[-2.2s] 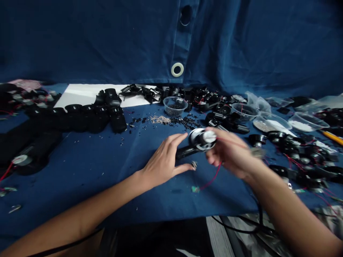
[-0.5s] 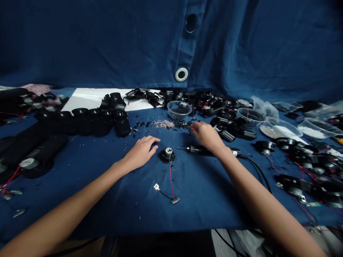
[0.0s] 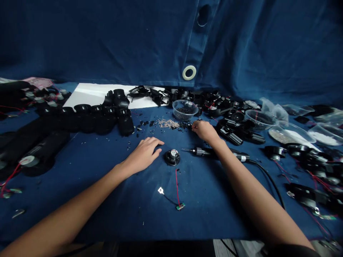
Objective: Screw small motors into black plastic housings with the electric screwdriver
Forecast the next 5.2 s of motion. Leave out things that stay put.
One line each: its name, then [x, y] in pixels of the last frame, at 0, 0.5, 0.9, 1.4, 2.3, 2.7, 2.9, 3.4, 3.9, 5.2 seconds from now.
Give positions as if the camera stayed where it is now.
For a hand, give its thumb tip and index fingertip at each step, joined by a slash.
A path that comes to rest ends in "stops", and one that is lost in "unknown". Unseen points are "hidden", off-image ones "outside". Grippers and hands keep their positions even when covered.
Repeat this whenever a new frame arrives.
left hand: [161, 149]/[165, 145] [160, 150]/[165, 145] [167, 162]/[173, 151] [173, 161]/[178, 149] [171, 161]/[175, 150] [171, 160]/[174, 149] [171, 160]/[174, 149] [170, 160]/[174, 149] [171, 160]/[175, 149] [163, 125]/[163, 128]
right hand: [194, 129]/[193, 128] [193, 129]/[191, 128] [192, 128]/[191, 128] [192, 126]/[191, 125] [178, 158]/[177, 156] [176, 158]/[173, 158] [176, 158]/[173, 157] [176, 158]/[173, 160] [176, 162]/[172, 163] [216, 149]/[213, 157]

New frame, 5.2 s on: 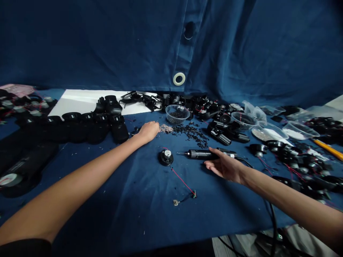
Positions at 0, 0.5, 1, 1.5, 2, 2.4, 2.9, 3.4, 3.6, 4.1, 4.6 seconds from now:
black corded electric screwdriver: [211, 155] [218, 153] [219, 156] [218, 158] [217, 157] [215, 158] [215, 160] [214, 160] [213, 161] [211, 161] [211, 159]
left hand: [158, 130]/[158, 133] [156, 128]/[157, 126] [164, 144]/[166, 138] [169, 154]/[170, 149] [163, 158]/[164, 159] [148, 189]/[150, 190] [162, 169]/[164, 170] [169, 162]/[167, 163] [169, 163]/[169, 164] [171, 162]/[170, 164] [169, 164]/[168, 155]
right hand: [209, 150]/[207, 158] [217, 151]/[210, 154] [222, 154]/[213, 154] [220, 156]/[208, 156] [219, 154]/[207, 155] [216, 155]/[205, 157] [216, 156]/[204, 158] [215, 156]/[203, 159] [214, 157]/[203, 159] [211, 156]/[201, 159] [209, 154]/[203, 163]

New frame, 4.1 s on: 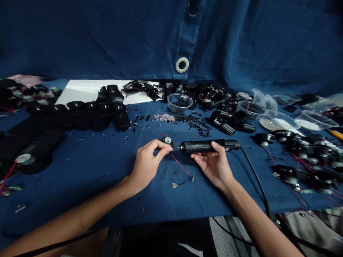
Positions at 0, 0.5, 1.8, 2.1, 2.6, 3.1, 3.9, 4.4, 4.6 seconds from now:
left hand: [169, 147]/[169, 149] [168, 148]/[167, 140] [171, 154]/[170, 150] [171, 156]/[174, 156] [168, 147]/[170, 148] [168, 146]/[170, 146] [169, 147]/[168, 147] [164, 149]/[166, 151] [163, 152]/[163, 154]
right hand: [211, 142]/[200, 146] [210, 141]/[203, 150] [173, 146]/[175, 140] [175, 144]/[177, 138] [176, 150]/[169, 145] [176, 148]/[170, 146] [178, 144]/[176, 143] [210, 145]/[207, 153] [209, 141]/[207, 150]

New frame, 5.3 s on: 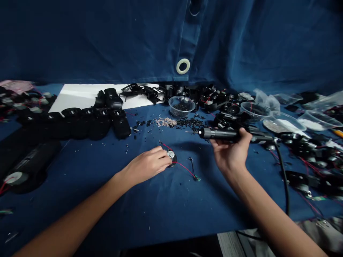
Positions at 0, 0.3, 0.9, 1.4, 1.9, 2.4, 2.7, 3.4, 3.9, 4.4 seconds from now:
black corded electric screwdriver: [234, 135] [228, 135] [241, 142] [240, 144] [237, 145] [239, 145] [240, 146] [237, 144] [235, 144] [234, 138]
right hand: [242, 129]/[232, 129] [236, 127]/[225, 128] [249, 134]/[236, 137] [240, 138]/[228, 140] [236, 139]/[226, 141] [235, 140]/[225, 141] [236, 140]/[225, 142] [229, 138]/[221, 142] [226, 138]/[219, 142] [205, 142]/[205, 139]

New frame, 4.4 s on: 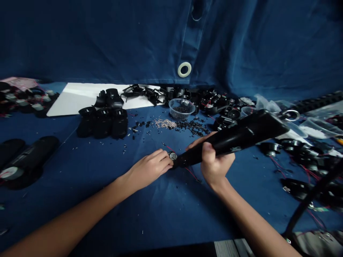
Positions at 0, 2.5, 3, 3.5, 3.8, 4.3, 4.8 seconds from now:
black corded electric screwdriver: [230, 141] [203, 125] [244, 144] [247, 151] [243, 137] [227, 134] [226, 132]
right hand: [202, 143]/[202, 141] [179, 141]/[182, 137] [250, 131]/[240, 138] [254, 138]/[241, 144] [248, 130]/[230, 133] [218, 131]/[208, 135] [204, 136]/[202, 134]

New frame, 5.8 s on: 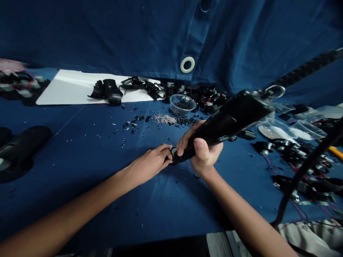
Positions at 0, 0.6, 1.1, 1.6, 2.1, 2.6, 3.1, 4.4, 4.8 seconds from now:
small motor in round black housing with red wires: [173, 154] [172, 154] [165, 149] [168, 149] [171, 154] stops
black corded electric screwdriver: [222, 125] [253, 127] [232, 156] [219, 159] [296, 144] [233, 123] [231, 122] [256, 117] [227, 128]
left hand: [171, 161]/[172, 158] [167, 159]/[169, 159] [162, 154]/[162, 156] [165, 153]/[166, 154] [173, 164]/[172, 149] [173, 164]/[175, 152] stops
right hand: [196, 136]/[195, 129] [243, 124]/[232, 126] [230, 147]/[230, 153] [220, 150]/[219, 161] [289, 141]/[273, 137] [225, 119]/[215, 122] [221, 121]/[211, 124] [250, 117]/[228, 119] [240, 117]/[220, 123]

